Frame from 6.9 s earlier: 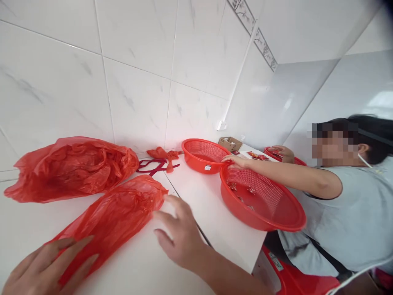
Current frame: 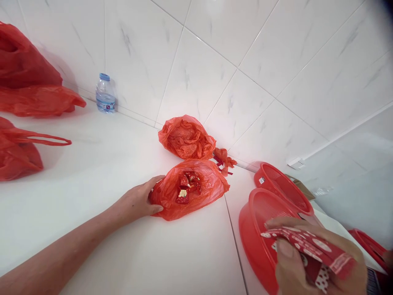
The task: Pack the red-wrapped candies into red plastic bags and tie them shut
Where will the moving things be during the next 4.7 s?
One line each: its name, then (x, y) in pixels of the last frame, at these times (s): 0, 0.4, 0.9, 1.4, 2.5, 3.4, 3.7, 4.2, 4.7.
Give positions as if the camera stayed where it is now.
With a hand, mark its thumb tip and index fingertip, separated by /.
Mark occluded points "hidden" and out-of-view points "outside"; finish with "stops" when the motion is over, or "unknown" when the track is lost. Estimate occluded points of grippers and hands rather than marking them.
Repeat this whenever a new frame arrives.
red plastic bag: (189, 189) (188, 189) (189, 190) (192, 187) (186, 181) (189, 196) (190, 191) (188, 191) (187, 191)
bunch of red and white candy packets: (310, 254) (194, 184) (192, 185) (192, 185) hidden hidden hidden hidden hidden
left hand: (159, 206)/(166, 180) (158, 207)/(169, 180) (157, 201)/(164, 178) (169, 174)/(159, 155) (181, 168)/(177, 163) (183, 180)/(182, 183) (177, 170)/(183, 171) (170, 169)/(174, 169) (174, 172)/(177, 174)
right hand: (274, 233)/(292, 231) (198, 196)/(202, 187) (222, 197)/(220, 192) (216, 194)/(215, 190) (202, 184)/(199, 181) (212, 179)/(210, 183) (220, 178)/(213, 177) (216, 194)/(208, 184) unknown

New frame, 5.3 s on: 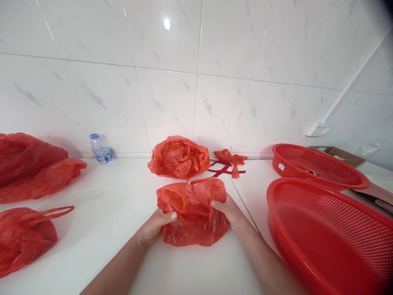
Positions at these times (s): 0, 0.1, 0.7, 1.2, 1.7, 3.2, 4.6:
red plastic bag: (193, 215) (192, 224) (190, 216) (197, 229) (197, 244) (201, 237) (214, 224)
left hand: (179, 215)/(182, 202) (180, 217)/(182, 201) (169, 199)/(174, 202) (182, 208)/(174, 214) (180, 206)/(177, 213) (185, 214)/(188, 217) (217, 267)/(216, 274)
right hand: (213, 202)/(209, 189) (212, 198)/(206, 197) (216, 201)/(213, 201) (214, 196)/(219, 210) (183, 230)/(186, 200) (203, 213)/(199, 201) (227, 189)/(225, 182)

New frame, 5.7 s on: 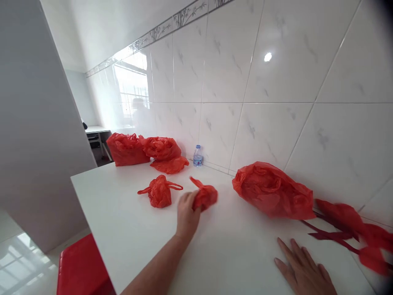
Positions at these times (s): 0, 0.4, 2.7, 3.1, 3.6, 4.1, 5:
red plastic bag: (204, 197) (178, 185) stops
red plastic bag: hidden hidden (296, 245) (264, 233) (272, 246) (301, 255) (287, 243)
left hand: (198, 208)/(203, 194) (221, 237)/(232, 227) (297, 287)/(300, 274) (267, 273)/(278, 262) (273, 289)/(292, 286) (264, 255)/(255, 259) (237, 228)/(250, 232)
right hand: (282, 271)/(276, 253) (274, 257)/(277, 238) (270, 219)/(282, 203) (291, 227)/(297, 211) (299, 250)/(293, 245) (378, 271)/(370, 274) (341, 253)/(337, 249)

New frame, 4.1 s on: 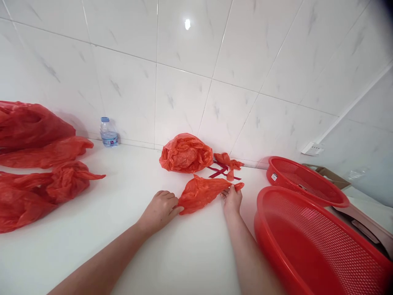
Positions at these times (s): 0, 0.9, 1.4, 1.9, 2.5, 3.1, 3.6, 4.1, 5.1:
red plastic bag: (203, 193) (196, 189) (192, 192) (193, 194) (187, 201) (195, 204) (200, 197) (195, 202) (181, 211)
left hand: (180, 206)/(174, 213) (159, 197)/(171, 195) (188, 210)/(186, 199) (161, 193)/(165, 196) (160, 185)/(160, 190) (177, 206)/(175, 203) (180, 207)/(187, 203) (168, 205)/(172, 202) (186, 218)/(194, 210)
right hand: (231, 182)/(229, 185) (219, 181)/(219, 180) (204, 190)/(204, 184) unknown

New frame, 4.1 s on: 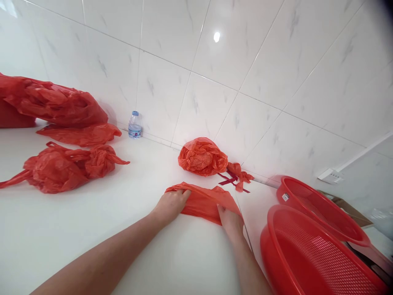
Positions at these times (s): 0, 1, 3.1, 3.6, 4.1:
red plastic bag: (204, 203) (191, 209) hidden hidden (186, 207)
red plastic basket with white label: (321, 208) (321, 208) (321, 208) (298, 196) (283, 189)
left hand: (180, 200)/(184, 198) (197, 216)/(205, 210) unknown
right hand: (222, 202)/(222, 199) (208, 208)/(212, 198) (319, 218)/(315, 217) unknown

